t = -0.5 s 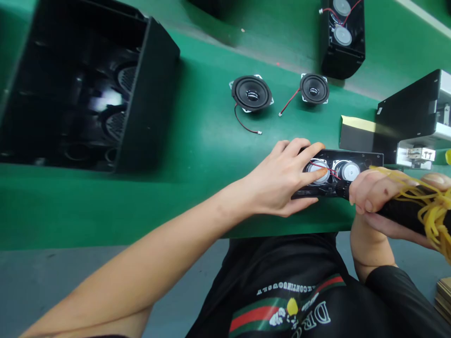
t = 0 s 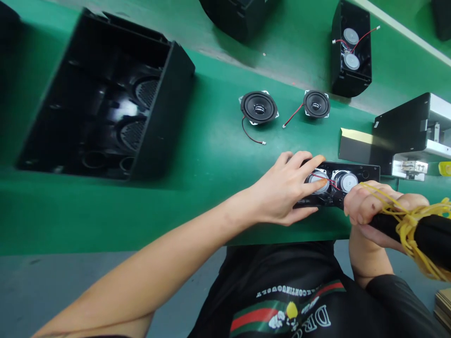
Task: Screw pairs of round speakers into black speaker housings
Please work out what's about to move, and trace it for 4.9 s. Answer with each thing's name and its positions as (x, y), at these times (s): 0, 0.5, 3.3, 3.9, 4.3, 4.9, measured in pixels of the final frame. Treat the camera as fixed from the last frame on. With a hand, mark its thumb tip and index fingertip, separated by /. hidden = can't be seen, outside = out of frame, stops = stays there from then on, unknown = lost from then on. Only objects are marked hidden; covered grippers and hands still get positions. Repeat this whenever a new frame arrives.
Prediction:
left hand: (313, 205)/(323, 184) (301, 198)/(318, 181) (311, 207)/(319, 184) (312, 208)/(321, 186) (310, 207)/(319, 186) (238, 149)/(245, 128)

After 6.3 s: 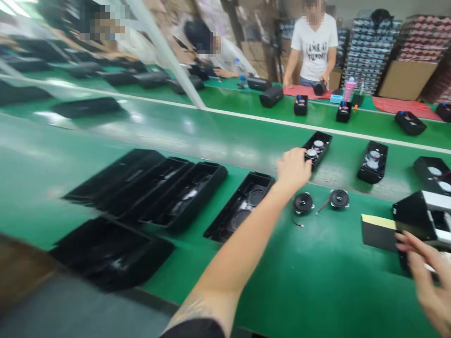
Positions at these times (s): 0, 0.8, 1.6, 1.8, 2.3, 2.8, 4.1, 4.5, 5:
black housing with two fitted speakers: (316, 151) (334, 158) stops
black speaker housing with two grilles: (240, 207) (255, 213) (333, 273) stops
round speaker with red wire: (304, 203) (304, 203) (304, 203) (308, 204) (294, 204) (287, 218) (324, 265) stops
round speaker with red wire: (340, 199) (345, 203) (393, 223) (390, 228) (376, 228) (369, 251) (350, 273) stops
left hand: (309, 163)/(306, 154) (253, 237)/(263, 232) (312, 228)/(318, 212) (309, 214)/(311, 192) (299, 209)/(296, 194) (290, 221)/(286, 211) (320, 273)/(322, 263) stops
right hand: (399, 247)/(400, 231) (340, 200)/(344, 196) (390, 213)/(380, 211) (400, 216)/(381, 213) (388, 230)/(377, 209) (369, 264)/(363, 239) (345, 283)/(349, 263) (347, 280)/(349, 261) (349, 280)/(348, 263)

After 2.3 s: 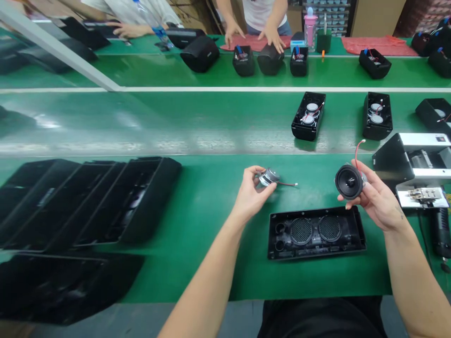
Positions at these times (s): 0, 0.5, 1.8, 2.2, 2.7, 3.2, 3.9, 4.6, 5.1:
round speaker with red wire: (266, 179) (262, 194) (304, 229) (304, 230) (305, 230) (304, 229) hidden hidden hidden
round speaker with red wire: (349, 182) (344, 206) (332, 227) (332, 226) (332, 228) (332, 227) (350, 226) stops
left hand: (273, 183)/(266, 168) (266, 197)/(261, 188) (302, 237)/(303, 227) (299, 238)/(302, 231) (300, 239)/(304, 230) (300, 239)/(304, 228) (330, 232)/(333, 220) (329, 229)/(330, 216) (332, 229)/(330, 214)
right hand: (360, 182)/(351, 163) (345, 217)/(338, 196) (328, 237)/(329, 219) (329, 234)/(329, 218) (331, 234)/(329, 220) (330, 233)/(328, 219) (441, 218)/(449, 214) unknown

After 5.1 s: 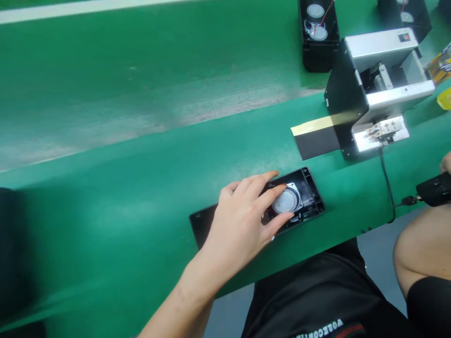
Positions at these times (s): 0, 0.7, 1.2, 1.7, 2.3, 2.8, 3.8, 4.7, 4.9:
black electric screwdriver with yellow bands: hidden outside outside (431, 121) (376, 120) (355, 125) outside outside outside
black speaker housing with two grilles: (258, 214) (257, 207) (279, 200) (284, 199) (285, 200) (284, 200) (280, 201) stops
left hand: (285, 206)/(282, 188) (268, 217)/(289, 196) (292, 211)/(310, 192) (294, 216)/(311, 191) (297, 216)/(310, 190) (295, 215)/(308, 191) (292, 216)/(308, 193) (286, 215)/(303, 196) (285, 215)/(304, 196)

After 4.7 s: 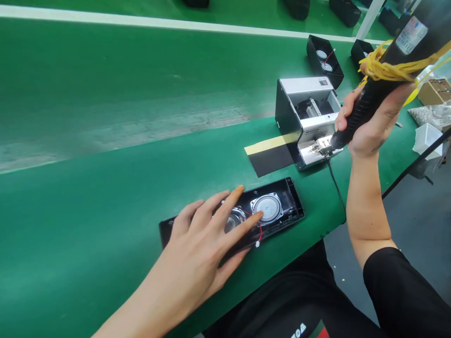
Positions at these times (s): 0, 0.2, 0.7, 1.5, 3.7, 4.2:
black electric screwdriver with yellow bands: (381, 84) (388, 91) (399, 85) (393, 104) hidden (172, 180)
black speaker housing with two grilles: (233, 222) (233, 221) (234, 220) (236, 220) (253, 210) (247, 219)
left hand: (243, 239)/(261, 214) (241, 240)/(262, 215) (241, 238)/(261, 214) (238, 243)/(259, 221) (253, 241)/(268, 210) (249, 247)/(258, 214)
right hand: (407, 82)/(350, 117) (419, 84)/(356, 119) (434, 77)/(360, 111) outside/(366, 120) unknown

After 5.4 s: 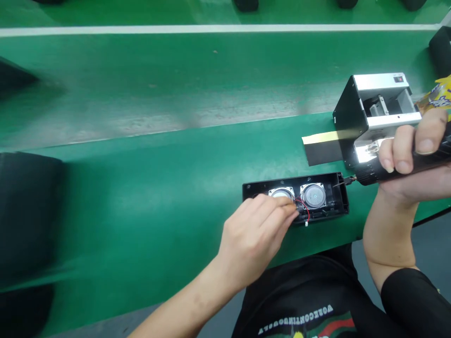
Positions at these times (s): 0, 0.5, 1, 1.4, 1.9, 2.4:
black electric screwdriver with yellow bands: (416, 155) outside outside outside outside (341, 119)
black speaker housing with two grilles: (296, 201) (296, 202) (286, 202) (289, 199) (287, 200) (292, 204)
left hand: (292, 208)/(295, 214) (274, 211)/(286, 204) (282, 209)/(283, 184) (280, 207)/(284, 192) (282, 207)/(284, 191) (286, 210)/(285, 192)

